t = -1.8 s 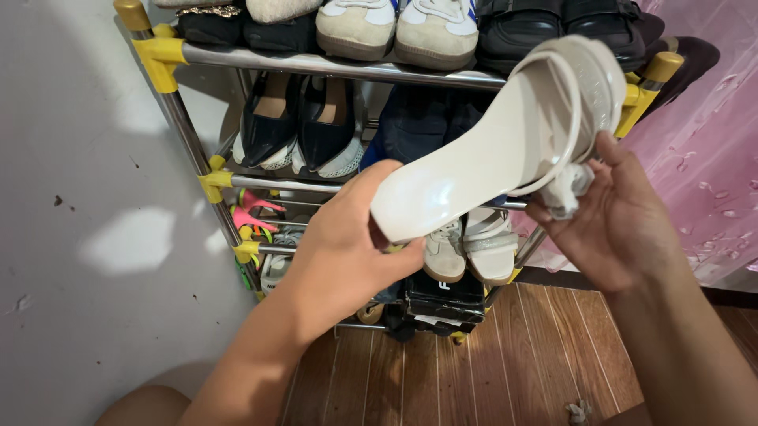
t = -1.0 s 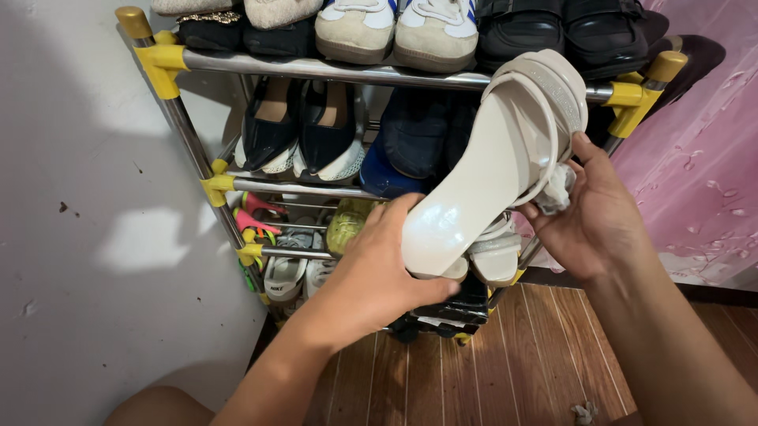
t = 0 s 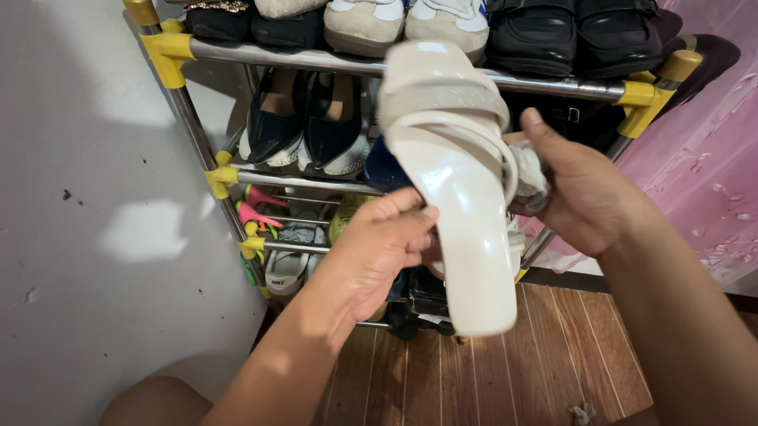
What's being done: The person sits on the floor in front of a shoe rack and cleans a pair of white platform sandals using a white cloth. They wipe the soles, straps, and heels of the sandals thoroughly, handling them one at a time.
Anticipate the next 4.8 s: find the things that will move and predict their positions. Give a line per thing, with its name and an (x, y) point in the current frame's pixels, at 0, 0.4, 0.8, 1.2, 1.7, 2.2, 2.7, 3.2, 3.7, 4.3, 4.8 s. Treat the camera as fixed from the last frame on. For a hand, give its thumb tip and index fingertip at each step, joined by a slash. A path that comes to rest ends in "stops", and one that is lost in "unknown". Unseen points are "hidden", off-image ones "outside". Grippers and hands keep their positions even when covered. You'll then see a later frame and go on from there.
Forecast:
white strappy heeled sandal: (459, 183) (393, 116) (387, 116) (399, 113) (368, 103) (403, 109) (409, 117) (465, 113) (524, 165) (504, 155) (533, 204)
crumpled white cloth: (528, 178) (540, 177) (515, 150) (476, 123) (463, 155) (467, 129) (482, 159) (486, 133) (539, 80) (472, 149) (544, 122)
left hand: (437, 210)/(456, 206) (399, 151)/(412, 134) (409, 147)/(400, 116) (421, 149)/(411, 112) (392, 139)/(381, 105) (423, 148)/(412, 109) (415, 152)/(421, 122) (515, 196)/(480, 116) (529, 246)/(517, 153) (497, 228)/(509, 151) (533, 256)/(545, 185)
right hand: (531, 114)/(492, 150) (561, 159)/(569, 153) (515, 175)/(524, 144) (475, 175)/(481, 118) (489, 198)/(471, 159) (467, 179)/(469, 127) (482, 212)/(488, 158) (521, 182)/(493, 125) (554, 129)/(553, 73) (535, 225)/(481, 146) (582, 162)/(552, 117)

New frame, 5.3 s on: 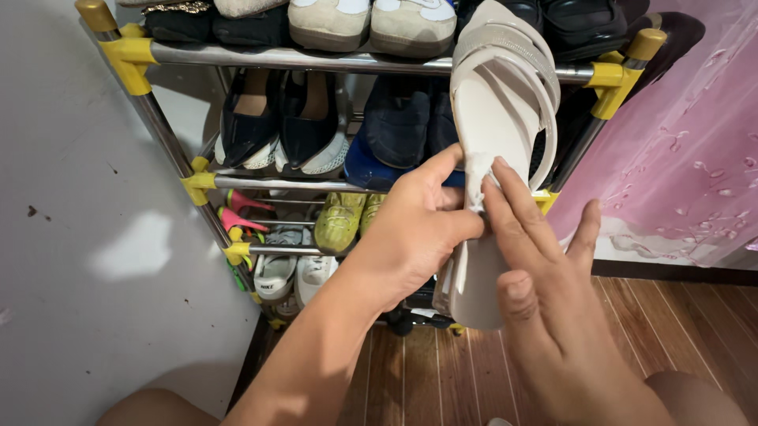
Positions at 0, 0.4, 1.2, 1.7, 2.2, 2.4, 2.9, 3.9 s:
white strappy heeled sandal: (495, 148) (514, 177) (477, 112) (505, 137) (454, 117) (439, 103) (456, 105) (483, 126)
crumpled white cloth: (481, 183) (527, 96) (490, 160) (518, 49) (466, 161) (553, 135) (619, 99) (501, 140)
left hand: (483, 224)/(492, 154) (503, 244)/(508, 158) (474, 180)/(460, 80) (494, 221)/(488, 126) (456, 170)/(447, 89) (443, 161)/(426, 77) (462, 160)/(444, 72) (494, 188)/(480, 95)
right hand: (514, 270)/(494, 182) (544, 161)/(537, 91) (508, 216)/(492, 163) (532, 107)/(522, 36) (497, 195)/(481, 159) (564, 146)/(556, 135) (649, 112)/(650, 74) (513, 178)/(500, 126)

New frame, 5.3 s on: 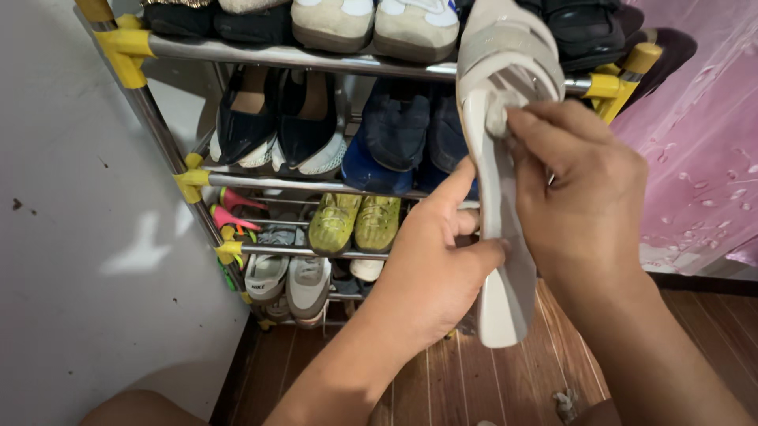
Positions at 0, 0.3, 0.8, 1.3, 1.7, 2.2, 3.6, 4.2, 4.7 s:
white strappy heeled sandal: (500, 166) (478, 147) (441, 136) (443, 189) (436, 219) (426, 231) (431, 200) (423, 207) (433, 198)
crumpled white cloth: (500, 115) (470, 152) (490, 179) (514, 194) (523, 205) (524, 202) (521, 170) (449, 200) (558, 146)
left hand: (510, 253)/(500, 142) (489, 224)/(474, 129) (490, 195)/(453, 140) (422, 233)/(424, 168) (370, 245)/(365, 234) (394, 256)/(395, 237) (419, 212)/(403, 212) (426, 220)/(414, 212) (413, 215)/(404, 206)
right hand: (526, 142)/(515, 111) (488, 176)/(484, 143) (475, 253)/(502, 177) (526, 253)/(511, 202) (548, 247)/(526, 205) (532, 239)/(528, 213) (548, 170)/(515, 152) (464, 201)/(444, 190) (580, 149)/(564, 131)

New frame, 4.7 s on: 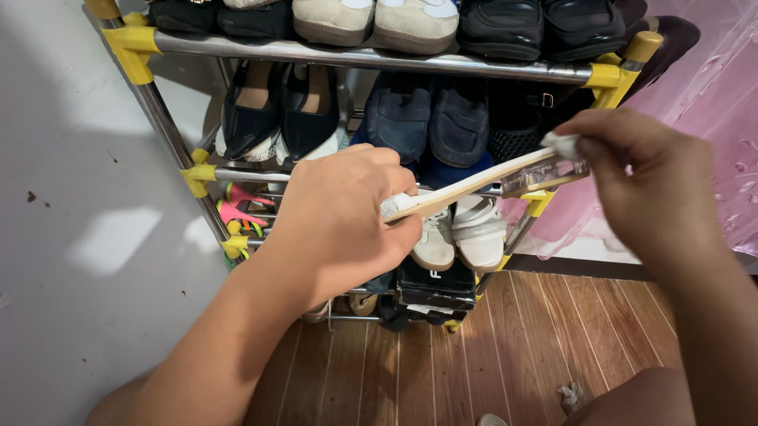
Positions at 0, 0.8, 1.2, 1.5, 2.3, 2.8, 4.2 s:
white strappy heeled sandal: (436, 199) (453, 209) (469, 180) (474, 169) (506, 184) (505, 151) (491, 134)
crumpled white cloth: (563, 146) (497, 189) (584, 145) (590, 142) (664, 101) (677, 100) (577, 121)
left hand: (416, 215)/(407, 206) (442, 228)/(439, 221) (440, 226)/(440, 218) (446, 218)/(447, 206) (454, 207)/(445, 203) (447, 181)/(431, 157) (448, 177)/(442, 116)
right hand: (584, 148)/(568, 130) (514, 191)/(488, 178) (603, 142)/(586, 148) (608, 125)/(603, 130) (675, 112)/(684, 103) (696, 111)/(685, 104) (580, 126)/(583, 116)

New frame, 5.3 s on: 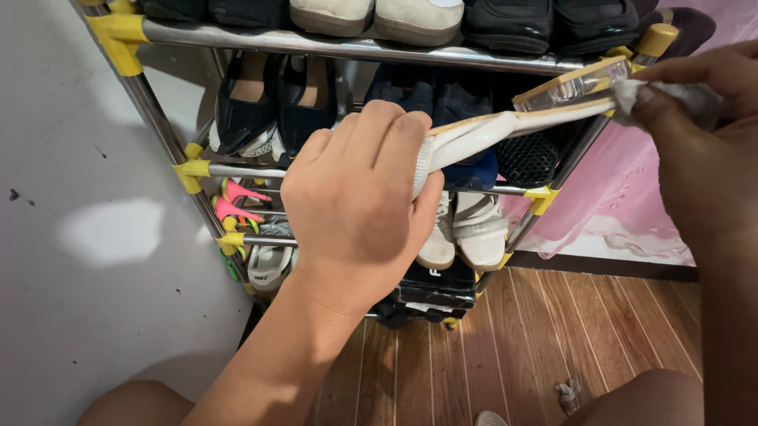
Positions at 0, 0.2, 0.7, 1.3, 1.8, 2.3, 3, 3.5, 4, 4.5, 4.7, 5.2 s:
white strappy heeled sandal: (480, 134) (487, 131) (498, 140) (488, 156) (477, 156) (479, 162) (470, 155) (474, 145) (493, 136) (495, 147) (499, 155) (538, 153)
crumpled white cloth: (654, 102) (606, 107) (569, 111) (548, 136) (593, 127) (534, 145) (596, 129) (585, 117) (671, 102) (655, 117) (657, 120) (687, 43)
left hand: (439, 173)/(426, 124) (445, 172)/(431, 122) (464, 173)/(449, 132) (456, 180)/(443, 149) (433, 179)/(422, 150) (453, 185)/(441, 153) (430, 177)/(418, 147) (432, 172)/(424, 138) (426, 163)/(417, 135) (442, 188)/(429, 146) (453, 196)/(443, 147) (533, 153)/(474, 132)
right hand: (631, 103)/(637, 95) (609, 116)/(610, 107) (571, 123)/(571, 102) (545, 150)/(550, 115) (600, 140)/(605, 116) (543, 163)/(542, 132) (594, 146)/(603, 124) (588, 141)/(598, 115) (672, 92)/(679, 83) (743, 67)/(645, 65) (660, 90)/(626, 76) (626, 50)/(627, 52)

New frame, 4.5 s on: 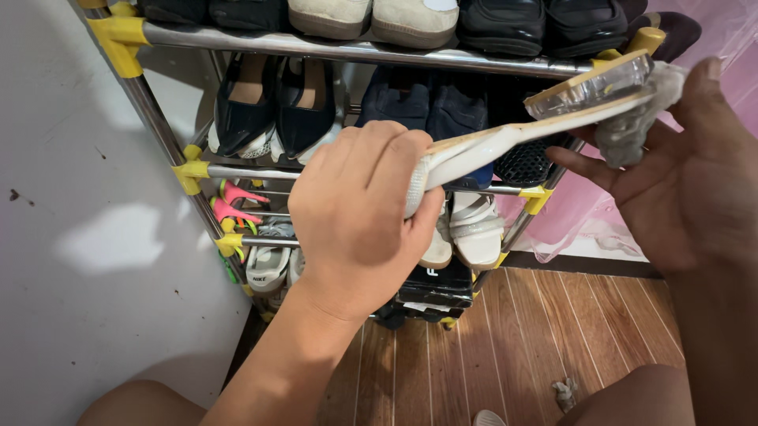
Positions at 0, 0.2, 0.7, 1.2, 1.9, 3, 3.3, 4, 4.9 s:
white strappy heeled sandal: (486, 147) (490, 154) (527, 153) (525, 170) (501, 177) (522, 176) (527, 176) (512, 178) (492, 200)
crumpled white cloth: (637, 118) (638, 121) (665, 48) (655, 71) (649, 86) (569, 108) (607, 69) (585, 72) (605, 90)
left hand: (435, 186)/(422, 146) (446, 194)/(435, 146) (521, 152)/(466, 133) (571, 169)/(550, 184) (559, 173)/(514, 150) (563, 180)/(521, 190) (570, 184)/(525, 193) (556, 182)/(520, 184) (517, 222)/(511, 179)
right hand: (716, 71)/(627, 69) (641, 93)/(609, 80) (608, 55)/(610, 57) (629, 78)/(611, 52) (625, 86)/(649, 62) (572, 133)/(575, 120) (597, 118)/(605, 90) (594, 124)/(596, 106) (608, 80)/(612, 72)

